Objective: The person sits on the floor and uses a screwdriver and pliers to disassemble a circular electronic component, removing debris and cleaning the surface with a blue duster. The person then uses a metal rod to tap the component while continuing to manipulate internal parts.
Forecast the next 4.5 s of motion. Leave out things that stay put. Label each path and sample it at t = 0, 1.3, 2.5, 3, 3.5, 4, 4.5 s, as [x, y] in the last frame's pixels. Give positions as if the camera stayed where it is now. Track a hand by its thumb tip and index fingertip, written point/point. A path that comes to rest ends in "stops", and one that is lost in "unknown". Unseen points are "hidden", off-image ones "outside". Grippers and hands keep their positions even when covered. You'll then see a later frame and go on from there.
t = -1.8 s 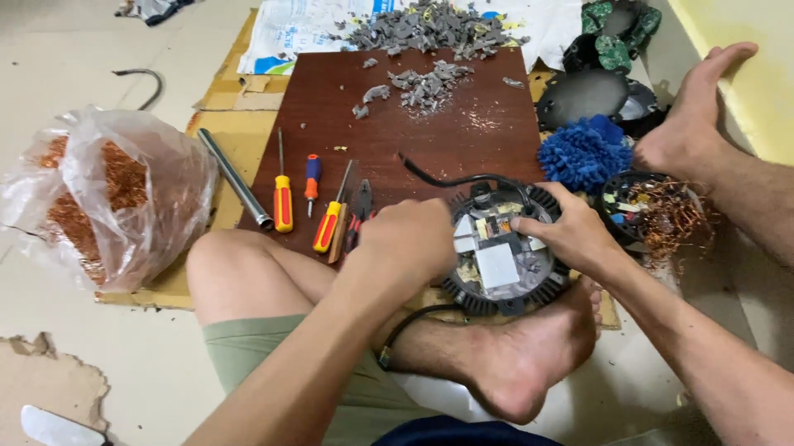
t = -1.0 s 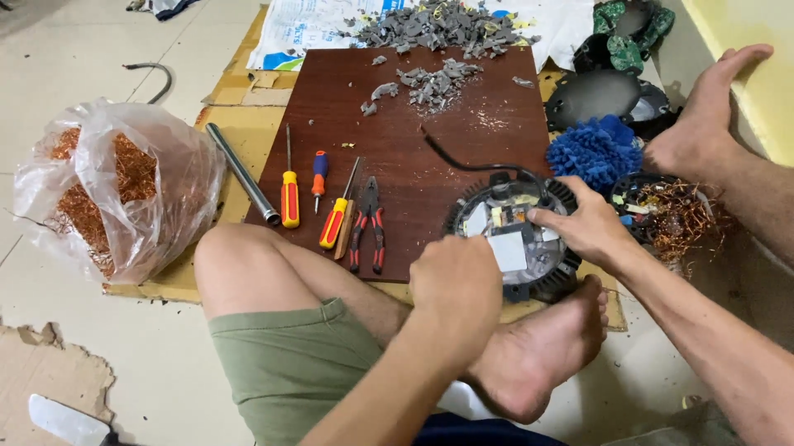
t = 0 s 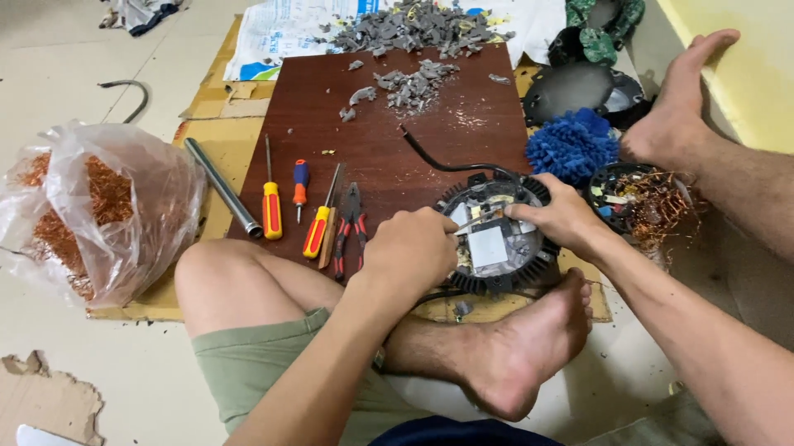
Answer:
round black finned electronic component: [495, 233] [487, 200] [482, 196] [482, 196] [480, 203] [477, 220] [478, 220]
blue and orange screwdriver: [300, 187] [300, 187] [511, 116] [511, 137] [571, 145] [571, 173] [510, 153]
long screwdriver with dark blue handle: [454, 232] [358, 219] [356, 235] stops
left hand: [448, 240]/[456, 231] [345, 225]/[336, 223] [301, 188]/[270, 183] [294, 197]/[272, 188] [465, 220]/[435, 224] [450, 241]/[424, 216] [453, 241]/[419, 219]
right hand: [509, 212]/[522, 187] [518, 165]/[538, 147] [497, 128]/[503, 136] [496, 150]/[507, 163] [558, 152]/[559, 169] [553, 173]/[553, 190] [500, 171]/[514, 170]

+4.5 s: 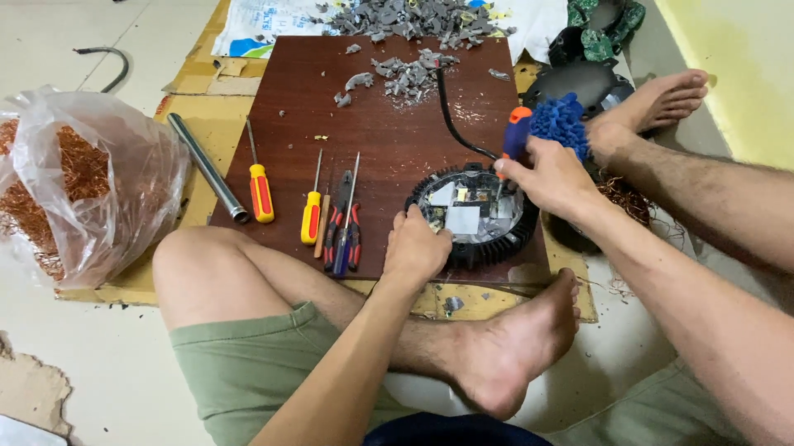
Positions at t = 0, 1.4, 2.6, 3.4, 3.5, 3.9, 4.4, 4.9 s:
round black finned electronic component: [473, 214] [478, 222] [481, 244] [475, 251] [469, 250] stops
blue and orange screwdriver: [511, 147] [470, 225] [454, 205] hidden hidden hidden [485, 268] [485, 257]
left hand: [447, 234]/[413, 210] [471, 225]/[464, 223] [459, 201]/[457, 202] [479, 249]/[473, 245] [491, 258]/[487, 255] [499, 271]/[497, 271] [493, 293]/[488, 266] [491, 278]/[488, 258]
right hand: [500, 165]/[513, 165] [531, 172]/[534, 177] [529, 201]/[503, 200] [521, 202]/[511, 199] [521, 204]/[510, 197] [524, 212]/[511, 202] [537, 211]/[527, 228] [532, 215]/[524, 211]

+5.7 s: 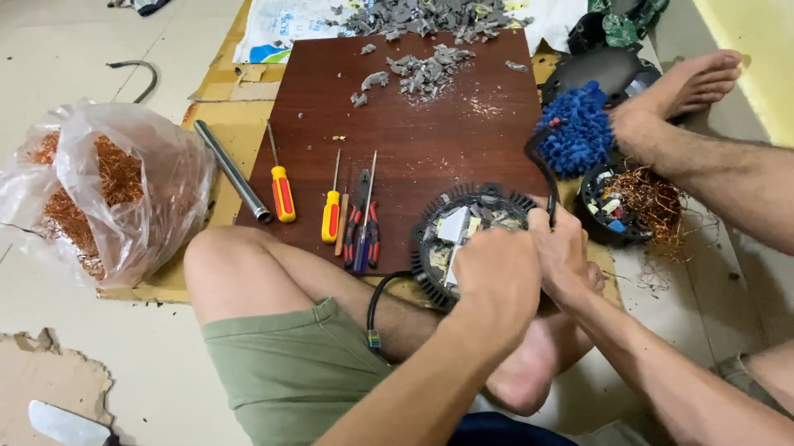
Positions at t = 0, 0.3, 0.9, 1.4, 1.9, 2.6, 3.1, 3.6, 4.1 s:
round black finned electronic component: [479, 245] [482, 244] [491, 248] [483, 249] [489, 230] [505, 224] stops
blue and orange screwdriver: [501, 248] [500, 247] [471, 243] [457, 253] [445, 236] [463, 221] [533, 142] [522, 145] [520, 145]
left hand: [514, 259]/[512, 259] [507, 269]/[501, 240] [461, 244]/[457, 242] [456, 255]/[451, 252] [455, 238]/[438, 233] [486, 215]/[465, 211] [391, 237]/[387, 234] [399, 247]/[395, 247] [343, 202]/[338, 200]
right hand: [538, 211]/[524, 203] [546, 209]/[538, 203] [548, 208]/[540, 224] [539, 208]/[534, 196] [528, 177]/[530, 199] [488, 240]/[478, 208] [520, 157]/[527, 160] [507, 164]/[522, 163] [507, 165]/[520, 165]

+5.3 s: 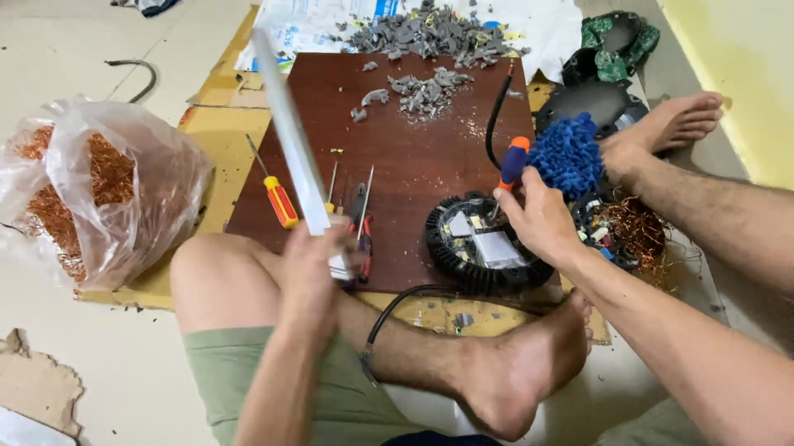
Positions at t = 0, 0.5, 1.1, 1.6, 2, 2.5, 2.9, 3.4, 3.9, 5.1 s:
round black finned electronic component: [489, 243] [489, 243] [489, 243] [489, 243] [489, 243] [489, 243] [489, 243] [482, 219] [492, 233] [492, 233]
blue and orange screwdriver: [510, 172] [510, 174] [510, 174] [514, 174] [466, 183] [417, 192] [510, 150] [512, 174] [527, 159] [519, 164]
shiny metal tube: [299, 155] [487, 182] [477, 191] [500, 148] [456, 177] [377, 280] [393, 268] [427, 271] [401, 299] [394, 310]
left hand: [338, 218]/[337, 217] [493, 196]/[459, 206] [491, 183]/[456, 192] [506, 161]/[477, 169] [465, 165]/[441, 177] [381, 257]/[392, 279] [414, 245]/[402, 262] [462, 252]/[440, 261] [427, 284]/[415, 298] [424, 299]/[411, 313]
right hand: [498, 190]/[513, 186] [498, 195]/[515, 180] [499, 198]/[514, 187] [503, 201]/[517, 184] [505, 206]/[507, 202] [426, 195]/[431, 170] [503, 153]/[520, 173] [520, 188]/[532, 175] [529, 143]/[526, 152] [507, 173]/[518, 177]

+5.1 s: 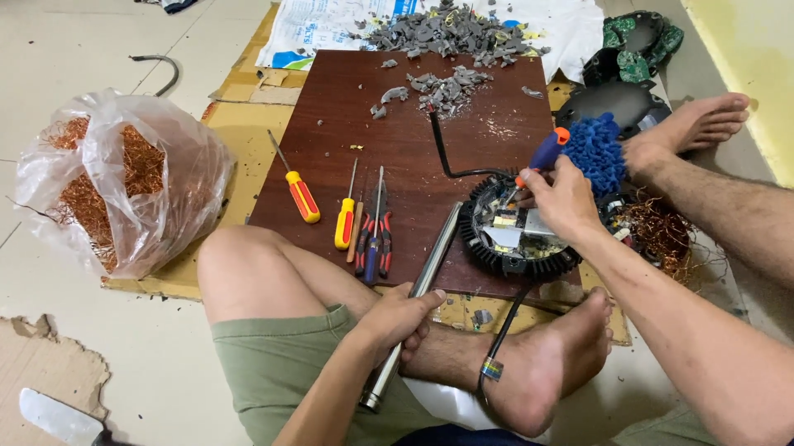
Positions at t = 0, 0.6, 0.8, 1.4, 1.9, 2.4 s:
blue and orange screwdriver: [538, 161] [524, 160] [525, 157] [521, 160] [510, 162] [506, 164]
shiny metal tube: [416, 301] [417, 301] [417, 301] [417, 303] [457, 232] [476, 189]
left hand: [441, 293]/[428, 306] [442, 292]/[428, 306] [443, 293]/[427, 307] [441, 294]/[427, 305] [470, 224]/[443, 240] [493, 182]/[465, 194]
right hand: [526, 170]/[536, 174] [505, 178]/[524, 180] [505, 174]/[526, 176] [504, 178]/[525, 180] [497, 183]/[518, 178] [500, 187]/[521, 180]

